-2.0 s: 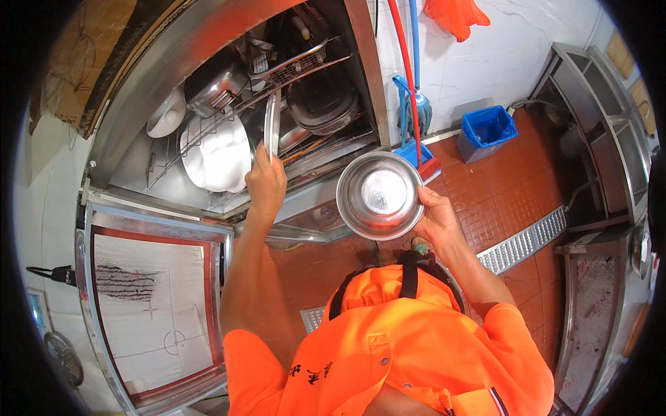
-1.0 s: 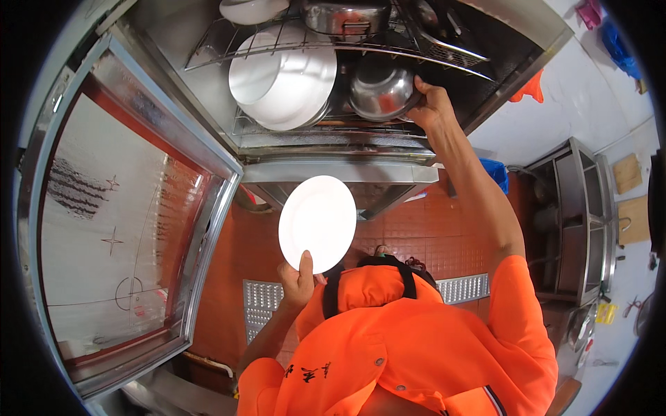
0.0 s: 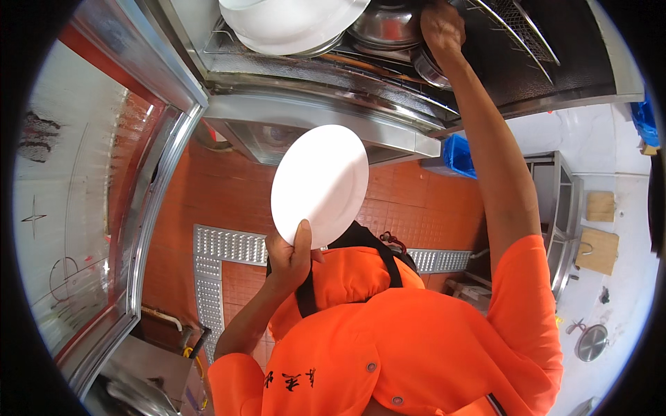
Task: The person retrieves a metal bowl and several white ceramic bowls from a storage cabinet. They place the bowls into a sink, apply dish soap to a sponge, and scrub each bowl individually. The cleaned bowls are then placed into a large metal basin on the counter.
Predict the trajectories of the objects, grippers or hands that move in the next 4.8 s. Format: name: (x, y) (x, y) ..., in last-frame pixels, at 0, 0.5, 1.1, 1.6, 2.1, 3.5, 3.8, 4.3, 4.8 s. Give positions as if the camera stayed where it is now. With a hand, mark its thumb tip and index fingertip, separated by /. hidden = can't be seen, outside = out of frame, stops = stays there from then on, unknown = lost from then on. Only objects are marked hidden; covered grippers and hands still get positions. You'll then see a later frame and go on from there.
white ceramic plate: (319, 186) (331, 181) (327, 198) (343, 189) (359, 162) (393, 169) (396, 192) (393, 264) (381, 343)
white ceramic bowl: hidden hidden hidden hidden hidden (409, 169) (409, 197) (406, 274) (388, 336)
left hand: (305, 224)/(316, 236) (315, 216)/(328, 232) (320, 232)/(336, 243) (332, 225)/(345, 230) (344, 195)/(356, 207) (370, 183)/(378, 185) (370, 205)/(376, 207) (371, 277)/(379, 274) (367, 351)/(371, 348)
right hand: (428, 15)/(433, 15) (444, 3)/outside outside outside (440, 16)/outside (421, 223)/(425, 213) (411, 249)/(415, 237) (437, 273)/(450, 261) (404, 335)/(407, 324)

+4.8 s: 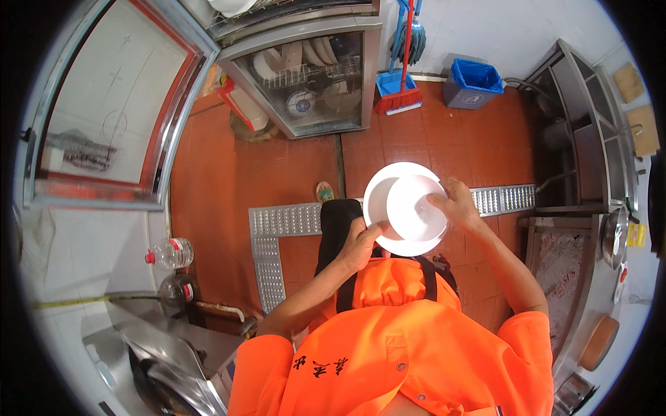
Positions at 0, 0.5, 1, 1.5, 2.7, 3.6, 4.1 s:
white ceramic plate: (403, 209) (389, 265) (356, 328) (376, 350) (436, 358) (431, 345) (425, 341)
white ceramic bowl: (415, 207) (403, 258) (369, 322) (390, 340) (454, 337) (460, 339) (459, 327)
left hand: (386, 220)/(395, 223) (369, 280)/(377, 272) (342, 338)/(345, 327) (366, 360)/(365, 347) (426, 363)/(428, 353) (422, 348)/(425, 336) (414, 343)/(420, 331)
right hand: (431, 197)/(436, 191) (419, 252)/(426, 245) (385, 317)/(392, 305) (405, 339)/(410, 328) (463, 335)/(465, 326) (459, 338)/(460, 329) (460, 328)/(463, 320)

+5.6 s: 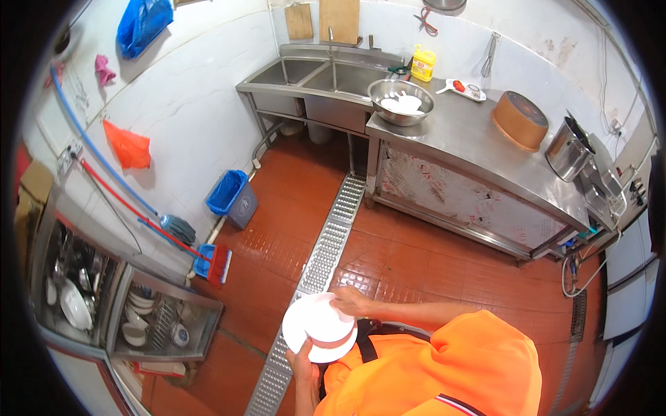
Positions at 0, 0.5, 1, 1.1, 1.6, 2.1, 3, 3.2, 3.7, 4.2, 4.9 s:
white ceramic plate: (317, 328) (307, 207) (280, 132) (280, 120) (295, 77) (322, 69) (335, 86) (336, 88) (344, 93) (362, 109) (366, 112)
white ceramic bowl: (331, 321) (356, 177) (334, 136) (334, 125) (350, 88) (366, 99) (361, 135) (362, 131) (362, 121) stops
left hand: (310, 338)/(303, 330) (296, 219)/(293, 216) (271, 138)/(272, 139) (271, 125)/(273, 127) (286, 81)/(286, 84) (315, 72)/(316, 73) (327, 88)/(328, 92) (327, 89)/(328, 94) (337, 94)/(338, 98) (355, 109)/(357, 113) (359, 112)/(360, 115)
right hand: (333, 301)/(335, 300) (361, 179)/(358, 182) (339, 143)/(343, 145) (338, 132)/(342, 135) (352, 97)/(355, 98) (373, 106)/(375, 107) (369, 135)/(369, 138) (367, 131)/(368, 135) (369, 92)/(371, 92) (356, 97)/(357, 97) (355, 97)/(355, 97)

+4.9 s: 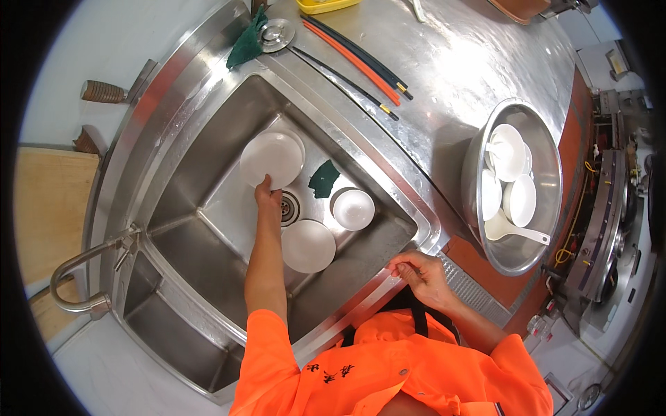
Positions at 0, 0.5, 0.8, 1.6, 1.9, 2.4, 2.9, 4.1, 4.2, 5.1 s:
green scouring pad: (324, 179) (324, 179) (324, 179) (324, 179) (324, 179) (324, 179) (316, 177) hidden hidden (277, 236)
left hand: (265, 175)/(266, 172) (266, 177)/(269, 175) (264, 174)/(254, 179) (266, 197)/(267, 196) (256, 242)/(259, 239) (297, 301)/(298, 294) (302, 302)/(304, 295) (238, 232)/(253, 243) (239, 230)/(254, 241) (271, 242)/(264, 217)
right hand: (401, 267)/(394, 264) (393, 267)/(389, 261) (422, 283)/(417, 279) (519, 180)/(512, 170) (429, 136)/(416, 129) (313, 164)/(314, 163) (329, 184)/(322, 175) (505, 269)/(474, 263) (521, 254)/(492, 246) (541, 261)/(531, 262)

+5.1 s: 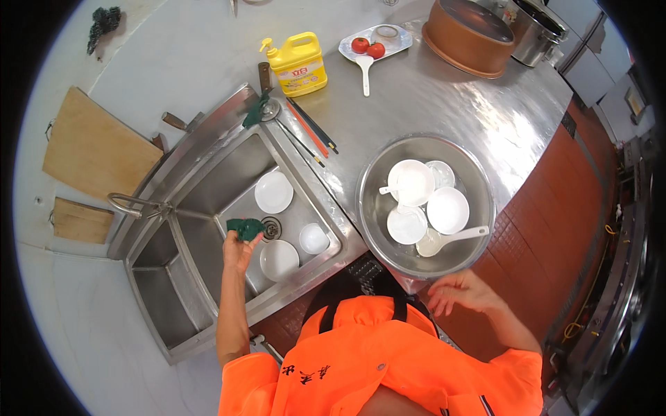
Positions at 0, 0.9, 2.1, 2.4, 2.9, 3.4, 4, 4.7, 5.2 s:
green scouring pad: (246, 228) (257, 223) (270, 124) (285, 128) (281, 67) (284, 71) (281, 69) (287, 71) (275, 79)
yellow dish soap bottle: (298, 66) (298, 66) (316, 73) stops
left hand: (240, 229)/(243, 217) (245, 209)/(247, 194) (253, 120)/(256, 106) (268, 121)/(281, 112) (257, 68)/(277, 56) (265, 69)/(279, 58) (265, 65)/(275, 56) (267, 69)/(280, 58) (253, 77)/(271, 68)
right hand: (440, 287)/(432, 289) (317, 48)/(308, 35) (277, 117)/(277, 121) (289, 107)/(289, 104) (285, 40)/(287, 42) (288, 44)/(287, 44) (289, 50)/(289, 51) (292, 47)/(290, 46) (301, 15)/(304, 19)

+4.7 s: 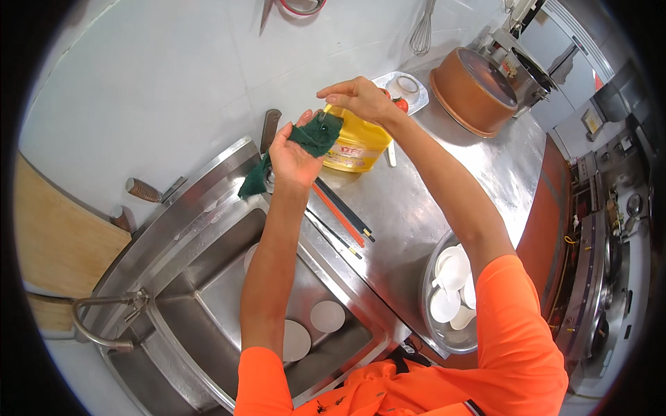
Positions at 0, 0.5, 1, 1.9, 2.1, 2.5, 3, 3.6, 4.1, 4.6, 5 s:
green scouring pad: (317, 134) (306, 146) (468, 259) (456, 283) (453, 276) (462, 292) (468, 258) (451, 252) (447, 270) (449, 277) (449, 295)
small white ceramic bowl: (452, 268) (452, 268) (452, 268) (418, 252) (429, 254) (435, 262) (423, 270) (423, 273) (422, 260) (424, 259) (423, 271)
left hand: (289, 126)/(310, 113) (275, 140)/(300, 128) (466, 235)/(479, 231) (417, 264)/(411, 263) (425, 257)/(418, 249) (432, 272)/(432, 252) (430, 274)/(416, 260) (430, 268)/(410, 268) (423, 256)/(419, 254) (430, 266)/(418, 262) (426, 278)/(412, 272)
right hand: (328, 101)/(321, 97) (379, 69)/(370, 70) (483, 254)/(478, 241) (464, 292)/(461, 290) (459, 293)/(456, 288) (463, 289)/(456, 287) (470, 256)/(464, 251) (455, 256)/(447, 251) (457, 275)/(451, 272) (450, 286)/(447, 280) (452, 302)/(453, 295)

